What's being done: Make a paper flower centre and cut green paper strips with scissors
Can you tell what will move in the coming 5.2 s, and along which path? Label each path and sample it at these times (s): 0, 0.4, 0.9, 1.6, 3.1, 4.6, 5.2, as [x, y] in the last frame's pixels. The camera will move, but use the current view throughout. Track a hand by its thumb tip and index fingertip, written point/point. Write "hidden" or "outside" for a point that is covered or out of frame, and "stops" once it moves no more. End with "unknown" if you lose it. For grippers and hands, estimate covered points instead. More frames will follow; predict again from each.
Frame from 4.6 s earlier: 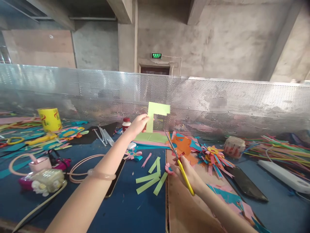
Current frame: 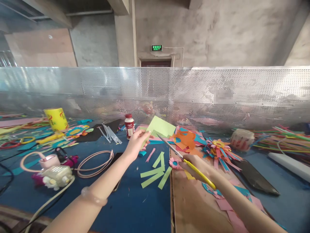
yellow and red scissors: [183, 159] [184, 159] [184, 159] [184, 159] [183, 157] [189, 155] [190, 147]
wide green paper piece: [162, 127] [172, 136] [164, 128] [174, 137] [176, 140] [164, 157] [164, 157]
left hand: [151, 132]/[150, 134] [159, 138]/[159, 140] [152, 133]/[152, 136] [160, 140]/[159, 143] [162, 142]/[162, 143] [165, 154]/[166, 143] [157, 140]/[161, 135]
right hand: [181, 163]/[189, 167] [182, 164]/[186, 167] [182, 165]/[185, 169] [183, 163]/[186, 168] [179, 161]/[186, 167] [195, 159]/[197, 160] [192, 152]/[196, 152]

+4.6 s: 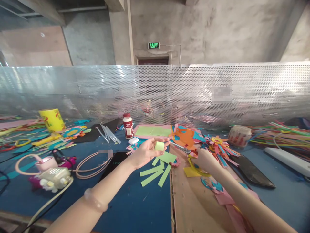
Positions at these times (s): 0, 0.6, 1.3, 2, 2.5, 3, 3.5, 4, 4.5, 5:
yellow and red scissors: [188, 153] [189, 145] [185, 152] [181, 150] [177, 156] [177, 158] stops
green paper strip: [159, 146] [157, 141] [170, 152] [164, 149] [154, 120] [161, 121] [161, 121] [163, 121] [166, 121] [167, 123]
left hand: [164, 153]/[165, 142] [156, 138]/[160, 134] [170, 153]/[171, 158] [164, 146]/[162, 145] [154, 119]/[151, 121] [162, 121]/[158, 124] [162, 121]/[158, 123] [163, 119]/[161, 121] [165, 120]/[162, 129] [166, 121]/[163, 131]
right hand: [194, 157]/[197, 158] [191, 150]/[195, 150] [176, 153]/[181, 152] [174, 158]/[177, 154] [172, 157]/[175, 164] [172, 160]/[176, 167] [172, 160]/[179, 167] [173, 159]/[177, 167] [171, 160]/[176, 167] [171, 158]/[175, 164]

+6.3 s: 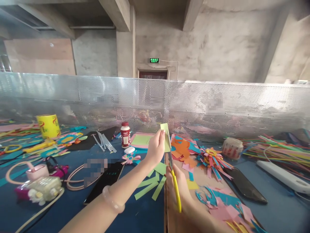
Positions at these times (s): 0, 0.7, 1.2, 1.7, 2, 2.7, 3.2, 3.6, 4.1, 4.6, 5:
yellow and red scissors: [172, 171] [171, 171] [172, 170] [171, 170] [170, 161] [186, 166] [184, 168] [184, 168] [183, 168] [180, 167] [180, 167]
wide green paper piece: [161, 168] [161, 168] [161, 168] [161, 168] [161, 168] [161, 168] [161, 168] [161, 168] [161, 168] [159, 165] [159, 152]
green paper strip: [166, 137] [164, 141] [166, 143] [166, 145] [158, 142] [152, 147] [154, 153] [155, 158] [158, 167] [144, 159] [145, 159]
left hand: [164, 131]/[164, 140] [163, 134]/[162, 144] [165, 136]/[164, 146] [166, 137]/[162, 147] [159, 135]/[158, 143] [153, 153]/[155, 155] [157, 147]/[156, 148] [151, 141]/[151, 141] [161, 166]/[155, 148] [147, 156]/[148, 156] [147, 158]/[148, 155]
right hand: [167, 169]/[168, 175] [165, 169]/[168, 176] [166, 168]/[168, 175] [163, 168]/[167, 175] [165, 159]/[169, 171] [188, 170]/[192, 172] [187, 170]/[190, 172] [186, 171]/[190, 172] [172, 163]/[171, 156] [160, 173]/[163, 157] [165, 160]/[164, 146]

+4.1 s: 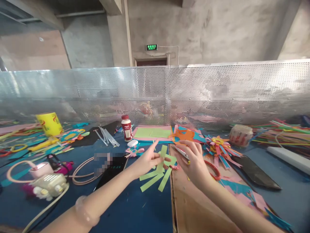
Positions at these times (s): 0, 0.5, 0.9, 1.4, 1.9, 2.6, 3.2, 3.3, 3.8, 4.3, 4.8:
wide green paper piece: [170, 160] [164, 158] [165, 145] [165, 149] stops
green paper strip: [152, 182] [152, 182] [152, 182] [152, 182] [152, 184] [148, 206] [153, 206] [153, 205] [155, 203] [152, 206] [154, 204]
green paper strip: [165, 180] [165, 180] [165, 180] [165, 180] [165, 180] [165, 180] [165, 180] [165, 180] [166, 173] [162, 179] [164, 181]
green paper strip: [161, 167] [161, 167] [161, 167] [161, 167] [161, 167] [161, 167] [161, 167] [161, 167] [158, 173] [156, 182] [156, 182]
green paper strip: [150, 175] [150, 175] [150, 175] [150, 175] [149, 172] [149, 188] [155, 189] [155, 189] [149, 178] [142, 178] [142, 178]
green paper strip: [162, 159] [147, 152] [148, 152] [149, 156] [147, 153] [143, 178] [139, 187] [140, 187] [138, 186] [135, 193] [131, 202]
left hand: [165, 158]/[158, 139] [150, 148]/[151, 148] [150, 150]/[151, 147] [149, 153]/[148, 151] [147, 148]/[150, 147] [147, 174]/[146, 168] [146, 192]/[145, 175] [146, 193]/[146, 177] outside/[153, 199] [144, 227]/[150, 198] [129, 206]/[136, 186]
right hand: [177, 154]/[175, 147] [165, 165]/[167, 148] [169, 152]/[168, 137] [161, 161]/[158, 149] [159, 183]/[151, 170] [154, 219]/[148, 197] [166, 200]/[168, 179] [165, 199]/[166, 179] [157, 221]/[156, 185] [165, 232]/[158, 205] [172, 206]/[170, 207]

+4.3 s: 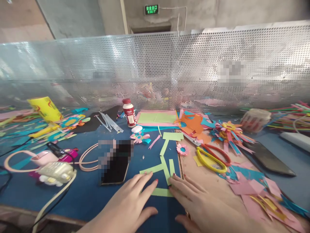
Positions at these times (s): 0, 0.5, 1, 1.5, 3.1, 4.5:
green paper strip: [162, 192] [165, 191] [173, 175] [173, 175] hidden hidden
green paper strip: [164, 148] [164, 148] [164, 148] [164, 148] [164, 148] [169, 171]
green paper strip: [143, 180] [140, 188] [128, 205] [152, 173] [144, 184] hidden
left hand: [156, 212]/[160, 184] [139, 191]/[144, 172] [140, 194]/[145, 176] [158, 165]/[157, 154] [144, 217]/[151, 185] unknown
right hand: [178, 217]/[169, 191] [183, 194]/[182, 196] [176, 176]/[177, 154] [187, 186]/[171, 179] [163, 179]/[147, 168] [178, 194]/[163, 181]

